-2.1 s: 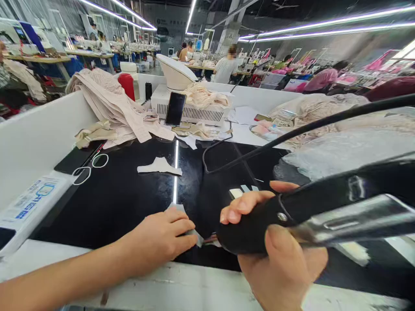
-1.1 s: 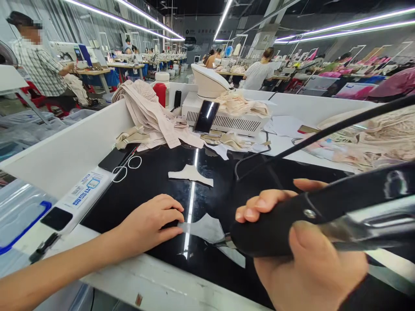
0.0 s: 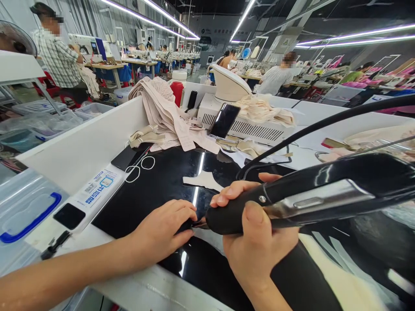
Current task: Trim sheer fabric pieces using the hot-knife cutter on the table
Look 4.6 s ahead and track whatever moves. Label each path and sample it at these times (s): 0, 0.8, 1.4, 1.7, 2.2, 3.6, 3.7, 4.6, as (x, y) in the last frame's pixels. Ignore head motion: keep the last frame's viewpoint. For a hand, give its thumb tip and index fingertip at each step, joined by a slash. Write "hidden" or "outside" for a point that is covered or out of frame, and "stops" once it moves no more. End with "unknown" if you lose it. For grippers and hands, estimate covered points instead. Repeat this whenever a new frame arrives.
black hot-knife cutter: (305, 195) (345, 203) outside (409, 234) (367, 234) outside outside (390, 219)
sheer Y-shaped fabric piece: (213, 239) (221, 245) (227, 256) (226, 256) (224, 257) (213, 228) (214, 230) (210, 238)
left hand: (190, 231)/(196, 226) (182, 228)/(198, 238) (203, 248)/(222, 238) (202, 269)/(223, 242) (205, 280)/(224, 243) (188, 195)/(198, 201) (202, 209)/(209, 208) (216, 277)/(227, 231)
right hand: (243, 193)/(261, 176) (266, 201)/(286, 182) (319, 222)/(334, 199) (308, 224)/(316, 199) (295, 221)/(310, 201) (358, 231)/(373, 209) (344, 221)/(359, 202) (297, 210)/(314, 195)

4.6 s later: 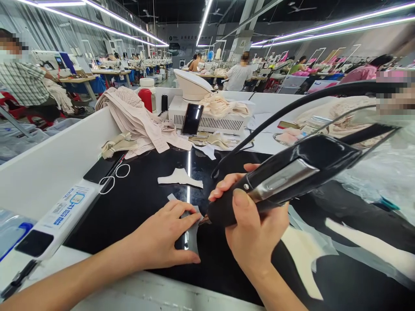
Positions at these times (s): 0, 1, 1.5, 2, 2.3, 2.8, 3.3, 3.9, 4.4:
black hot-knife cutter: (285, 177) (300, 217) (328, 211) (329, 206) (308, 218) (307, 225) (316, 219) (305, 220) (305, 225)
sheer Y-shaped fabric piece: (190, 230) (192, 226) (201, 226) (206, 251) (204, 247) (202, 247) (205, 242) (203, 242) (201, 244)
left hand: (198, 265)/(204, 220) (198, 264)/(204, 220) (192, 241)/(198, 226) (195, 249)/(203, 244) (194, 254)/(203, 243) (195, 249)/(203, 245) (188, 260)/(200, 254) (186, 270)/(201, 253) (186, 271)/(195, 257)
right hand: (232, 185)/(247, 171) (245, 220)/(255, 191) (271, 216)/(282, 189) (271, 206)/(284, 182) (252, 230)/(260, 195) (253, 234)/(261, 200) (261, 222)/(268, 192) (248, 229)/(257, 197) (246, 233)/(257, 201)

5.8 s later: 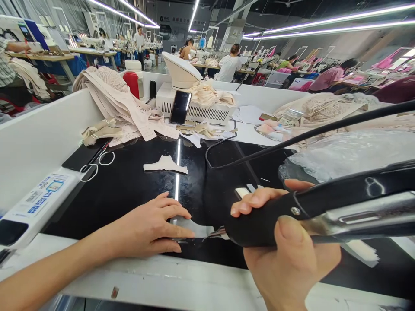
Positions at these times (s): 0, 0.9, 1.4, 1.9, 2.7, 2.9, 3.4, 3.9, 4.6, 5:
black hot-knife cutter: (327, 210) (299, 197) (304, 160) (303, 164) stops
sheer Y-shaped fabric piece: (193, 229) (182, 230) (182, 227) (177, 219) (169, 161) (168, 162) (166, 161) (167, 165) stops
left hand: (179, 250)/(196, 239) (177, 220)/(183, 211) (175, 217)/(182, 208) (176, 207)/(178, 209) (164, 156)/(166, 151) (168, 160)/(165, 154) (163, 159)/(163, 153) (191, 201)/(194, 203) (246, 256)/(256, 246) (242, 255)/(253, 236)
right hand: (278, 204)/(290, 181) (250, 208)/(257, 177) (249, 187)/(250, 180) (189, 217)/(183, 204) (173, 163)/(177, 159) (173, 165)/(176, 160) (168, 179)/(161, 174) (273, 248)/(261, 246) (274, 243)/(259, 242) (284, 240)/(267, 240)

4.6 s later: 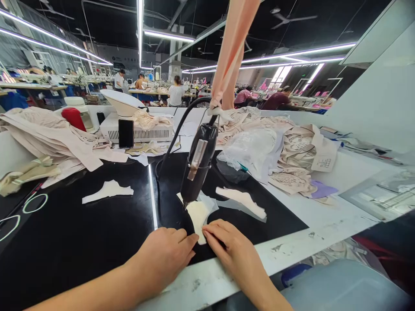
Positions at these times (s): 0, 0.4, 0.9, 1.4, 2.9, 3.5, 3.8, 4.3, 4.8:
sheer Y-shaped fabric piece: (207, 203) (207, 203) (207, 203) (211, 208) (174, 236) (155, 223) (149, 228) (128, 245) (119, 241)
sheer Y-shaped fabric piece: hidden (200, 199) (203, 199) (210, 212) (179, 251) (175, 224) stops
left hand: (191, 251)/(197, 238) (190, 252)/(197, 230) (194, 254)/(198, 234) (197, 255)/(200, 234) (173, 238)/(177, 233) (158, 217)/(150, 224) (151, 222)/(145, 230) (128, 227)/(124, 234) (114, 226)/(110, 232)
right hand: (207, 230)/(200, 234) (211, 224)/(204, 229) (213, 201)/(217, 205) (211, 201)/(215, 199) (181, 250)/(176, 232) (187, 223)/(184, 218) (155, 238)/(154, 230) (140, 241)/(144, 250) (133, 242)/(142, 247)

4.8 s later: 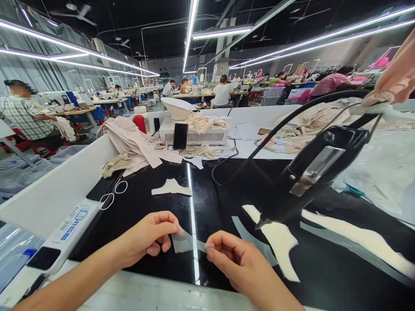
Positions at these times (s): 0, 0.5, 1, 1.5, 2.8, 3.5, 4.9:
sheer Y-shaped fabric piece: (186, 243) (182, 247) (182, 236) (187, 236) (186, 235) hidden (186, 232)
long sheer fabric strip: (353, 250) (353, 250) (353, 250) (353, 250) (391, 281) (191, 243) (191, 223)
left hand: (181, 226)/(176, 230) (178, 228)/(173, 230) (183, 222)/(177, 233) (175, 237)/(184, 237) (173, 241)/(183, 236) (188, 234)/(179, 241) (176, 214)/(171, 220)
right hand: (201, 249)/(209, 257) (200, 245)/(195, 245) (197, 242)/(193, 248) (216, 259)/(209, 254) (405, 239)/(378, 242) (196, 233)/(192, 230) (208, 228)/(213, 242)

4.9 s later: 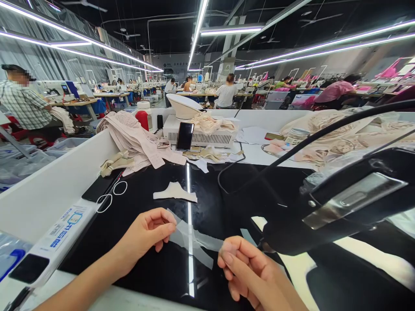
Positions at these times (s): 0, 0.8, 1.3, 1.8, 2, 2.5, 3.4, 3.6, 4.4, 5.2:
sheer Y-shaped fabric piece: (191, 246) (191, 246) (191, 246) (191, 246) (191, 246) (191, 246) (187, 230) (187, 230) (186, 233) (190, 229)
long sheer fabric strip: (196, 236) (199, 239) (191, 250) (199, 251) (191, 260) (193, 244) (187, 238) (186, 238) (185, 240) (189, 234)
left hand: (180, 224)/(173, 229) (177, 225)/(173, 230) (188, 251)/(187, 252) (200, 249)/(194, 259) (202, 255)/(195, 264) (187, 230)/(187, 225) (176, 226)/(173, 233) (176, 228)/(173, 234) (176, 228)/(173, 233) (190, 243)/(192, 240)

